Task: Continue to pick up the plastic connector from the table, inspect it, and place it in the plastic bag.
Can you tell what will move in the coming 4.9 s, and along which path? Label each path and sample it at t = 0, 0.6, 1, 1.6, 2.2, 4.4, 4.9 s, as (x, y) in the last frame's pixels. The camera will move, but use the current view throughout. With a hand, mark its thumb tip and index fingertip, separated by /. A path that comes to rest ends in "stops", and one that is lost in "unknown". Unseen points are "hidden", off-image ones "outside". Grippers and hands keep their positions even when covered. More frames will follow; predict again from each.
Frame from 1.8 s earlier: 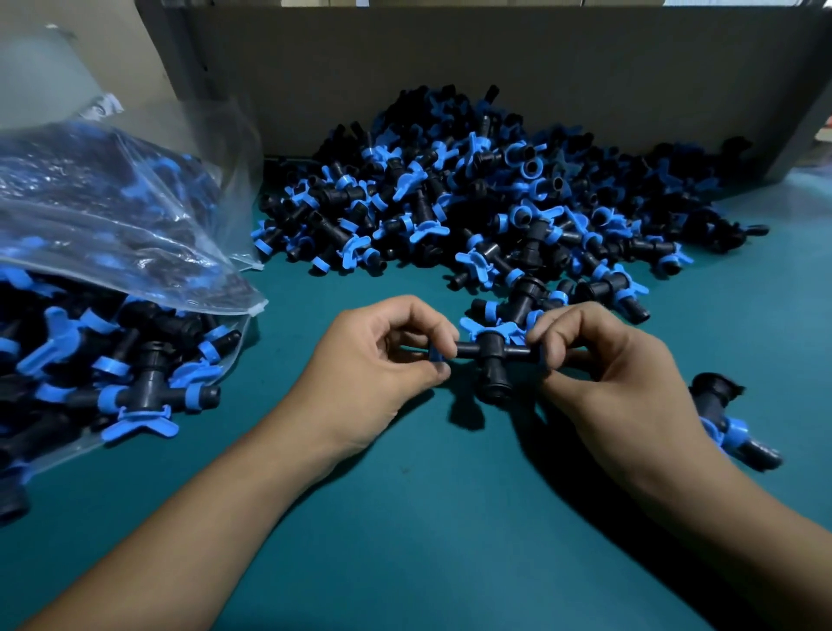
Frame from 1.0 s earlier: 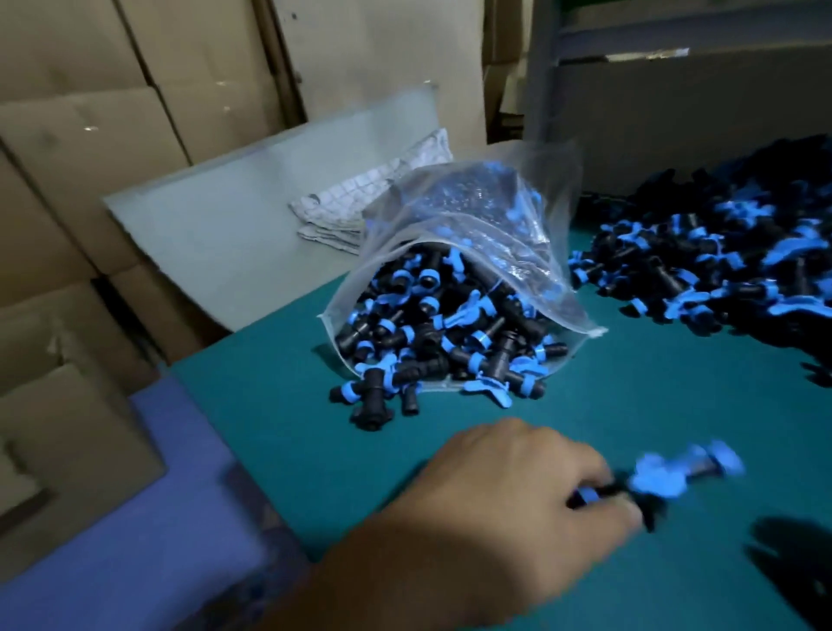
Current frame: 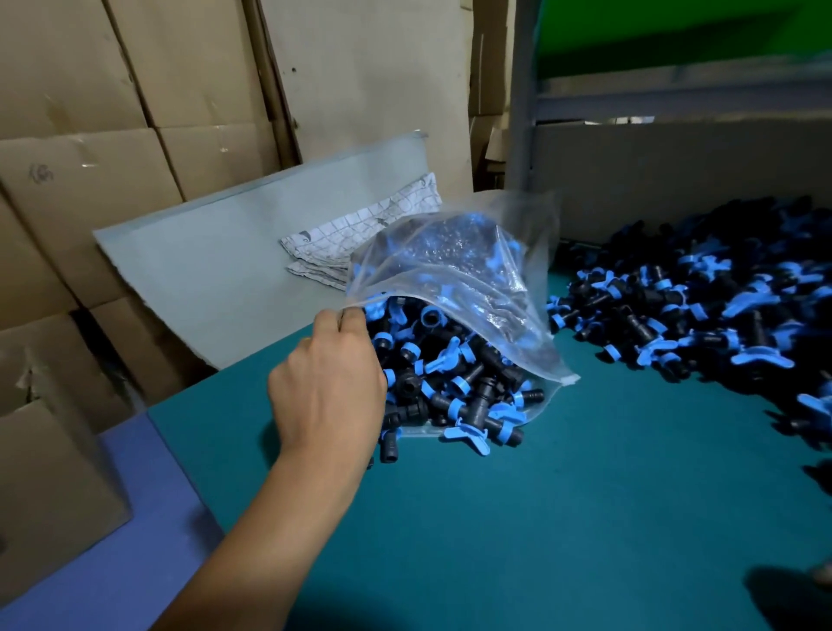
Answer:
black and blue valve connector: outside outside outside outside (709, 469) hidden hidden

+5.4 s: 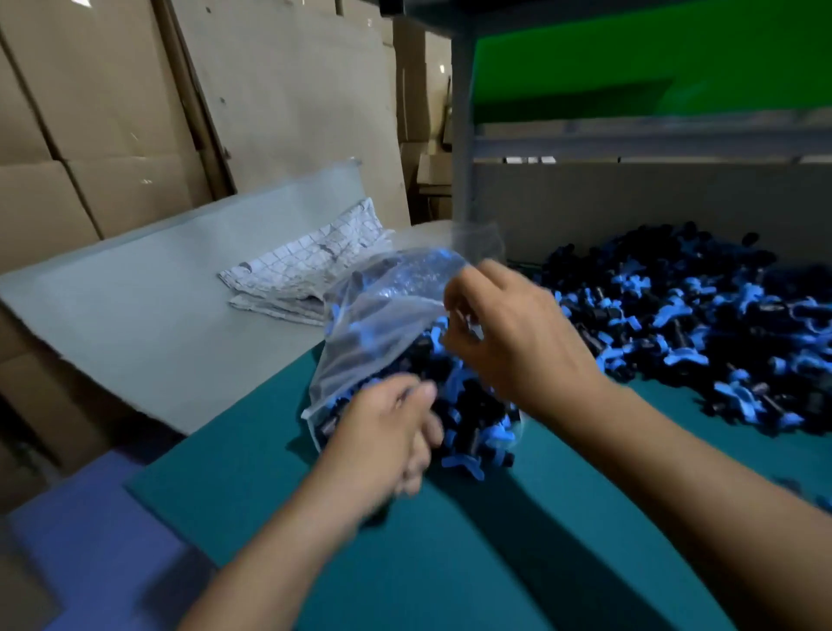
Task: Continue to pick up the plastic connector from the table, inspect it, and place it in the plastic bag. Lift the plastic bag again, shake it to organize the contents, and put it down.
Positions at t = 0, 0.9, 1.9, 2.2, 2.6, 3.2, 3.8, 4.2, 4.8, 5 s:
clear plastic bag of connectors: (403, 345) (421, 343) (415, 324) (427, 300) (425, 267) (449, 251) (432, 239) (432, 241) (415, 202) (409, 221)
black and blue valve connector: (468, 446) (468, 446) (499, 370) (489, 260) (511, 229) (563, 77) hidden hidden hidden hidden
black and blue valve connector: (348, 483) (348, 483) (377, 380) (378, 294) (353, 253) hidden hidden hidden hidden hidden
left hand: (426, 384)/(426, 417) (334, 569)/(316, 528) (431, 373)/(357, 356) (398, 298)/(375, 277) (362, 268)/(344, 238) (348, 90)/(360, 84) (329, 76)/(344, 52) (312, 88)/(324, 69) (262, 9)/outside (286, 80)/(298, 70)
right hand: (462, 323)/(463, 308) (568, 533)/(590, 434) (458, 381)/(492, 353) (483, 281)/(493, 263) (515, 256)/(524, 238) (547, 93)/(598, 72) (479, 88)/(483, 102) (487, 116)/(470, 68) outside (543, 43)/(515, 43)

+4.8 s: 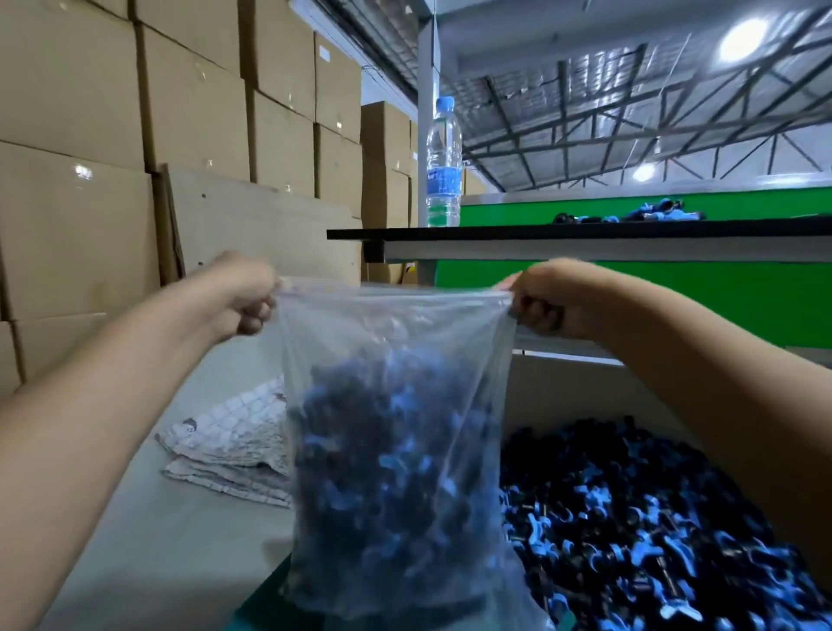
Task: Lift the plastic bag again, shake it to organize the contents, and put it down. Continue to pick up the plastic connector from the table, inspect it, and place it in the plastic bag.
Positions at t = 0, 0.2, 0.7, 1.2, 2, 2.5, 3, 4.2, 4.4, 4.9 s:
clear plastic bag of connectors: (397, 449) (389, 462) (391, 471) (386, 354) (410, 607) stops
left hand: (272, 286)/(287, 286) (284, 335)/(297, 334) (276, 350)/(293, 350) (276, 258)/(298, 262) outside outside outside outside outside outside
right hand: (516, 302)/(490, 300) (502, 326)/(481, 330) (493, 356)/(479, 361) (509, 309)/(495, 302) outside outside outside outside outside outside

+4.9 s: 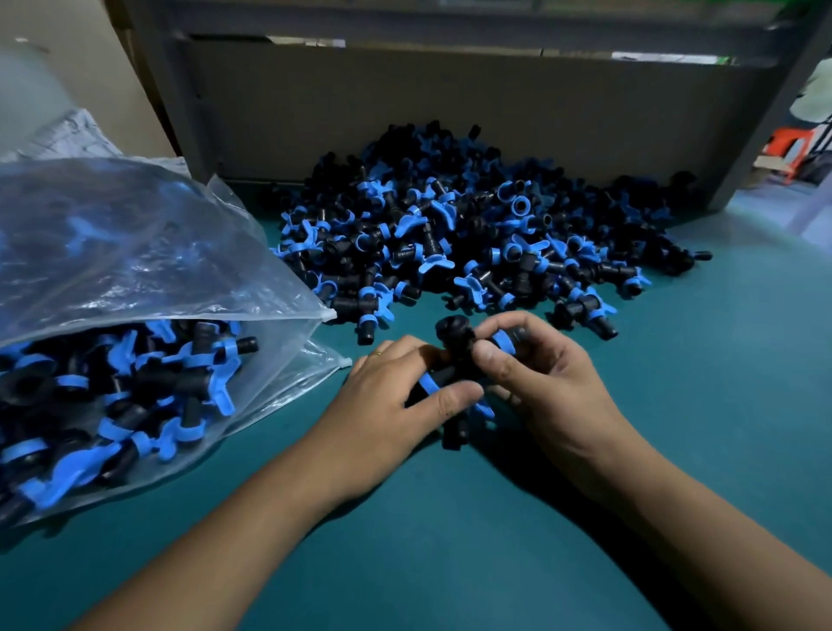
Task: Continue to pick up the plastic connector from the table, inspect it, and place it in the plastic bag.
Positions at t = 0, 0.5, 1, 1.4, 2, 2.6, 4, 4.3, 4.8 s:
black and blue valve connector: (452, 403) (449, 418) (449, 418) (449, 418) (449, 418) hidden (495, 367) (472, 364) (440, 344)
black and blue valve connector: (471, 354) (464, 359) (473, 351) (468, 356) (471, 347) (454, 407) hidden hidden hidden
left hand: (475, 384)/(468, 372) (442, 353)/(433, 370) (454, 359)/(446, 365) (427, 363)/(423, 362) (427, 381)/(422, 356) (446, 428)/(402, 444) (474, 398)/(446, 375) (462, 370)/(462, 356) (417, 336)/(416, 341)
right hand: (476, 353)/(473, 344) (484, 344)/(497, 358) (505, 343)/(499, 354) (494, 351)/(490, 356) (497, 357)/(499, 331) (504, 360)/(485, 339) (492, 368)/(493, 358) (485, 374)/(478, 366) (506, 337)/(496, 337)

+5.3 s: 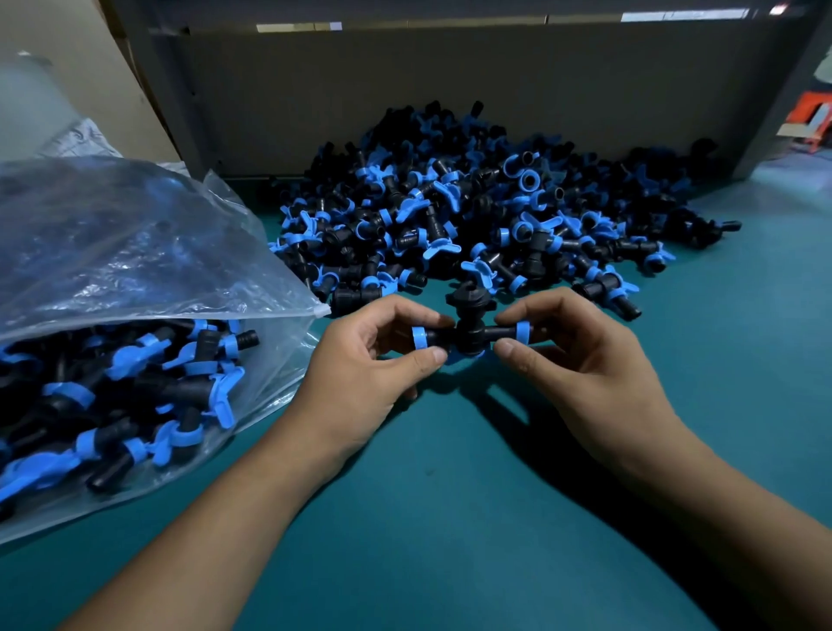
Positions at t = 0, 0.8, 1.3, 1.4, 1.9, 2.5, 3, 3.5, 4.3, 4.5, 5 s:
black and blue valve connector: (471, 332) (488, 339) hidden hidden hidden (254, 444) (236, 421) (236, 370) hidden hidden hidden
black and blue valve connector: (370, 290) (370, 290) (370, 290) (370, 290) (370, 290) (370, 290) (370, 290) (370, 290) (370, 290) (383, 293) (486, 372)
left hand: (446, 355)/(445, 330) (457, 350)/(453, 374) unknown
right hand: (495, 349)/(503, 329) (522, 318)/(523, 355) unknown

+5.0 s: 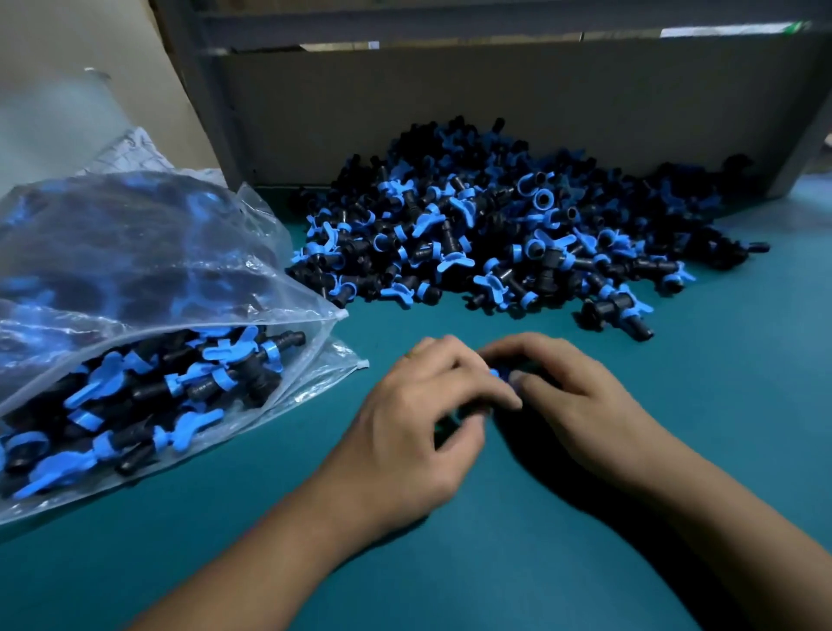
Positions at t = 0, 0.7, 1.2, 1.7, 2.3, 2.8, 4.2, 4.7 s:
clear plastic bag of connectors: (143, 325) (143, 325) (143, 325) (143, 325) (143, 325) (72, 329) (166, 301) (166, 301)
black and blue valve connector: (487, 386) (476, 381) (476, 374) (497, 387) (272, 505) (214, 477) hidden hidden
handful of black and blue connectors: hidden hidden hidden hidden hidden hidden (496, 221) (512, 309)
left hand: (470, 404)/(508, 399) (419, 344)/(452, 340) (448, 393)/(443, 355) (481, 417)/(465, 416) (263, 546)/(238, 560) (174, 505)/(176, 503) (581, 225)/(569, 120) (532, 353)/(536, 281)
right hand: (505, 377)/(479, 361) (518, 338)/(527, 383) (516, 372)/(514, 361) (533, 367)/(524, 347) (314, 414)/(297, 397) (136, 290)/(116, 258) (545, 331)/(535, 314) (601, 319)/(602, 299)

